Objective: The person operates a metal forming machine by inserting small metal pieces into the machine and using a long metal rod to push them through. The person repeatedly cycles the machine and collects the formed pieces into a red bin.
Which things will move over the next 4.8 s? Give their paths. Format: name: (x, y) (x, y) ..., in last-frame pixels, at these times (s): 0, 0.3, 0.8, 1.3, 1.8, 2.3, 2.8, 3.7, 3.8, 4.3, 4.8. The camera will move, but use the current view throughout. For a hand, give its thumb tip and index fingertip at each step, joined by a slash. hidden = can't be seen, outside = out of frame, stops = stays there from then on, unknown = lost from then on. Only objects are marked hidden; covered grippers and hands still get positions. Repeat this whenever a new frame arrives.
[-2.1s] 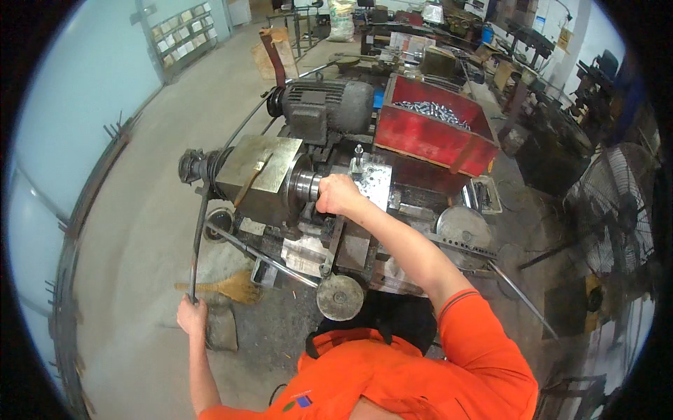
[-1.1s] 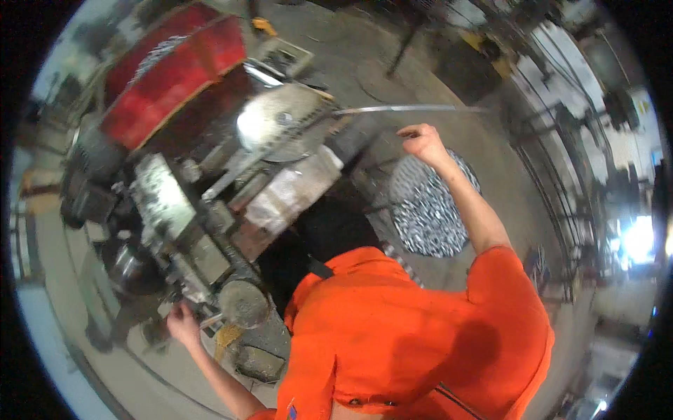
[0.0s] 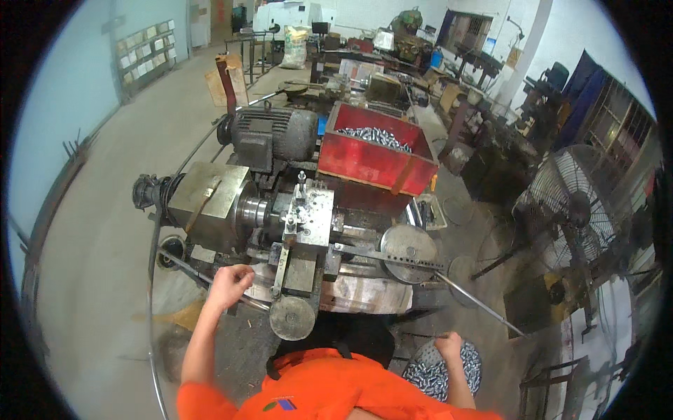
long curved steel lever rod: (150, 299) (150, 299) (150, 299) (145, 294) (149, 302) (113, 299) (127, 300) stops
steel lever with large disc and perforated link: (481, 303) (481, 303) (481, 303) (481, 303) (481, 303) (481, 303) (481, 303) (433, 344) (423, 340) (441, 332) (481, 297)
small shiny metal piece: hidden (349, 290) (316, 288) (278, 214) (275, 215) stops
left hand: (252, 275)/(251, 273) (315, 275)/(312, 287) (318, 289)/(311, 296) (148, 294)/(141, 285) (160, 330)/(152, 331) (110, 310)/(107, 307) (212, 314)/(206, 302) (184, 262)/(188, 264) (184, 262)/(187, 265) (183, 263)/(186, 271) (184, 279)/(183, 284)
right hand: (437, 340)/(437, 338) (363, 314)/(351, 295) (328, 314)/(315, 299) (289, 232)/(283, 223) (280, 229)/(273, 222) (281, 227)/(276, 221) (405, 271)/(400, 257) (432, 369)/(427, 362) (417, 373)/(411, 366) (444, 359)/(446, 354) (451, 310)/(470, 291)

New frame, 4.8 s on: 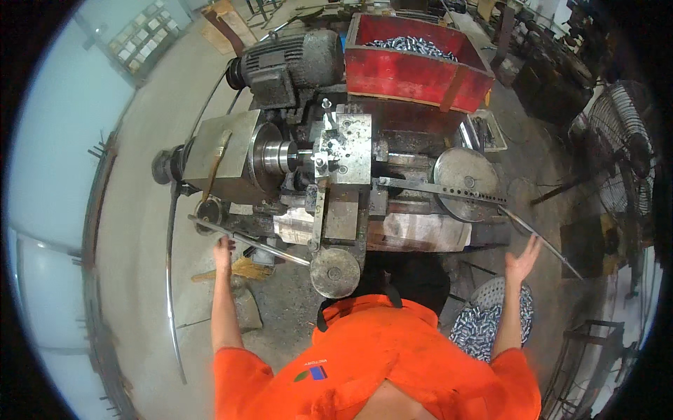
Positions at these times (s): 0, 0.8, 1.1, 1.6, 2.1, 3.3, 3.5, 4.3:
long curved steel lever rod: (169, 275) (169, 275) (169, 275) (177, 278) (193, 268) (192, 242) stops
small shiny metal piece: (305, 157) (305, 157) (305, 157) (293, 155) (340, 122) hidden hidden hidden
small shiny metal piece: hidden hidden hidden hidden hidden hidden (495, 300) (394, 224)
left hand: (230, 235)/(230, 238) (269, 257)/(260, 253) (195, 246)/(191, 238) (170, 278)/(182, 293) (205, 289)/(200, 297) (271, 216)/(268, 216) (271, 216)/(267, 219) (388, 224)/(394, 239)
right hand: (513, 252)/(534, 233) (476, 228)/(475, 209) (334, 169)/(327, 150) (298, 169)/(299, 160) (344, 134)/(352, 127) (492, 316)/(494, 311) (490, 309)/(492, 307) (408, 255)/(393, 235)

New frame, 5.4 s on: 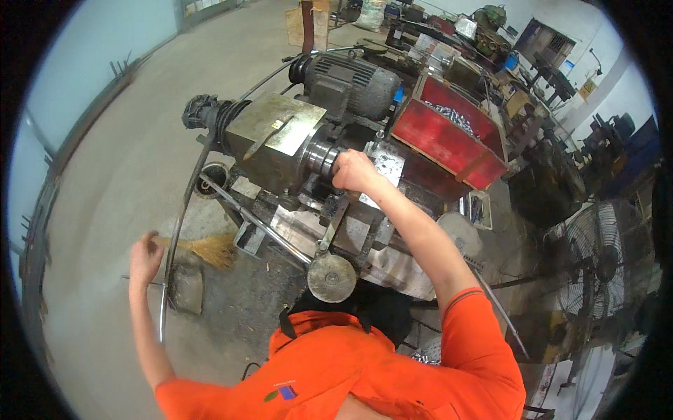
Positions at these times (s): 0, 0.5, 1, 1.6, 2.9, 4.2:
long curved steel lever rod: (173, 241) (154, 231) (140, 220) (140, 220) (140, 220) (158, 213)
sliding steel tool block: (384, 170) (384, 170) (384, 170) (366, 182) (372, 177) (383, 178)
left hand: (161, 246)/(157, 234) (144, 258)/(142, 255) (166, 216)/(161, 206) (228, 227)/(223, 218) (230, 189)/(231, 197) (183, 211)/(176, 199)
right hand: (342, 178)/(339, 174) (347, 185)/(345, 182) (368, 203)/(364, 183) (495, 325)/(506, 310) (491, 326)/(504, 316) (360, 182)/(358, 170)

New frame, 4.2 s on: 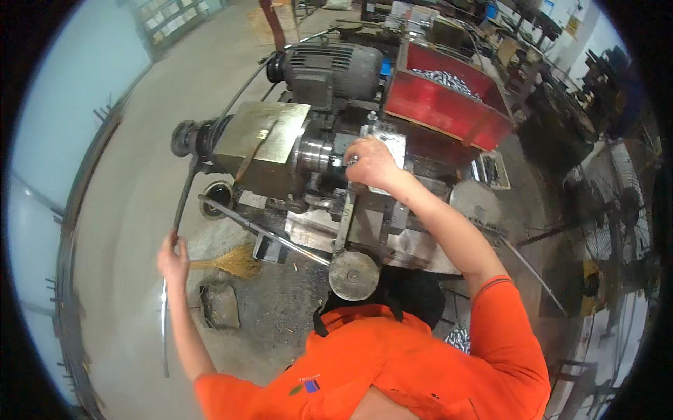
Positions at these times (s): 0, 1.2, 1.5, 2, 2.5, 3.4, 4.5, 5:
long curved steel lever rod: (170, 252) (191, 240) (217, 245) (217, 245) (217, 245) (217, 245) (182, 267) (156, 256)
small shiny metal piece: hidden hidden hidden hidden (460, 328) (390, 239) (339, 160) (333, 158)
left hand: (193, 244)/(183, 235) (203, 267)/(193, 264) (293, 231)/(289, 218) (292, 228)/(290, 225) (290, 225)/(287, 224) (393, 238)/(385, 252) (179, 290)/(175, 285) (153, 271)/(152, 272)
right hand: (356, 172)/(352, 160) (420, 105)/(418, 85) (468, 185)/(465, 158) (465, 338)/(467, 333) (456, 335)/(459, 333) (399, 270)/(388, 253) (343, 176)/(339, 172) (347, 175)/(338, 163)

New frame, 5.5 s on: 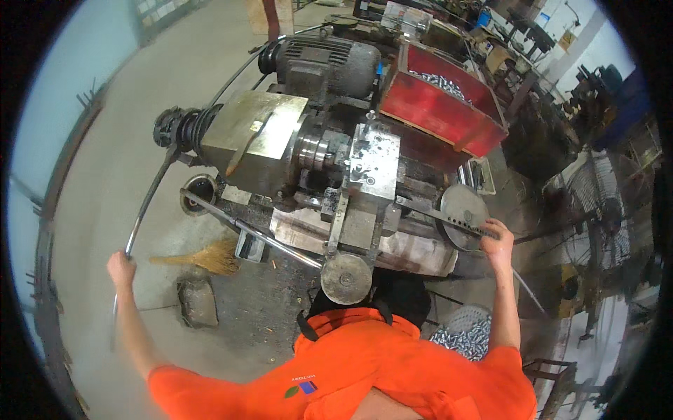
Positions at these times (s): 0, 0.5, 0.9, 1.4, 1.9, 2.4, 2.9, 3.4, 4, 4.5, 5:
long curved steel lever rod: (131, 241) (147, 255) (147, 255) (147, 255) (147, 255) (147, 255) (147, 255) (147, 255) (139, 245) (146, 252) (176, 257)
short steel lever with round disc: (250, 231) (250, 231) (250, 231) (237, 229) (233, 230) (249, 231) stops
steel lever with large disc and perforated link: (523, 281) (521, 274) (515, 280) (462, 314) (473, 307) (519, 278) stops
sliding steel tool block: (375, 161) (371, 161) (358, 159) (362, 159) (364, 160) (378, 158) stops
left hand: (128, 255)/(125, 249) (234, 249)/(228, 243) (207, 215)/(206, 217) (215, 204)/(215, 205) (213, 204)/(215, 212) (208, 215)/(213, 219) (252, 247)/(242, 247) (207, 240)/(202, 231) (143, 258)/(135, 265) (152, 264)/(143, 271) (185, 276)/(175, 279)
right hand: (485, 240)/(485, 227) (503, 274)/(505, 264) (513, 289)/(517, 285) (447, 339)/(445, 337) (461, 335)/(463, 329) (496, 282)/(517, 269) (453, 302)/(457, 290) (407, 198)/(401, 177) (326, 173)/(326, 164) (329, 173)/(329, 165) (342, 165)/(344, 159)

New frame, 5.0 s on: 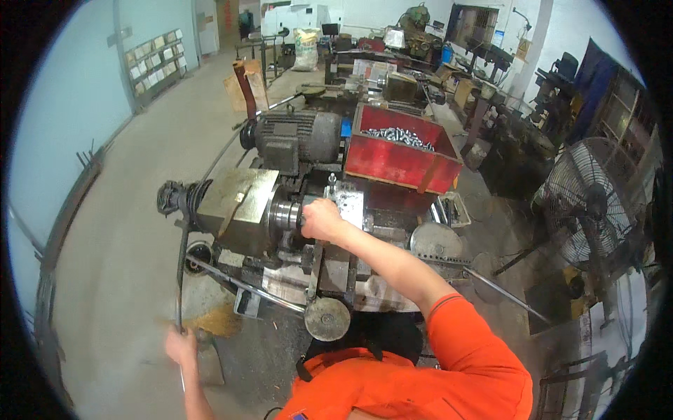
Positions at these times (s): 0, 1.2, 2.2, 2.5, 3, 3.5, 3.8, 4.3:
long curved steel lever rod: (179, 310) (207, 278) (207, 278) (207, 278) (207, 278) (207, 278) (176, 324) (160, 312)
small shiny metal piece: hidden hidden (456, 351) (425, 309) (347, 285) (307, 223) stops
left hand: (188, 328)/(178, 331) (261, 272)/(258, 273) (265, 277)/(258, 273) (313, 272)/(312, 273) (347, 286)/(342, 294) (226, 266)/(227, 273) (177, 334)/(166, 326) (159, 334)/(154, 333)
right hand: (313, 224)/(315, 219) (461, 362)/(463, 363) (457, 351)/(461, 351) (427, 324)/(424, 312) (358, 311)/(348, 296) (321, 246)/(318, 236) (313, 231)/(309, 226) (311, 233)/(313, 226)

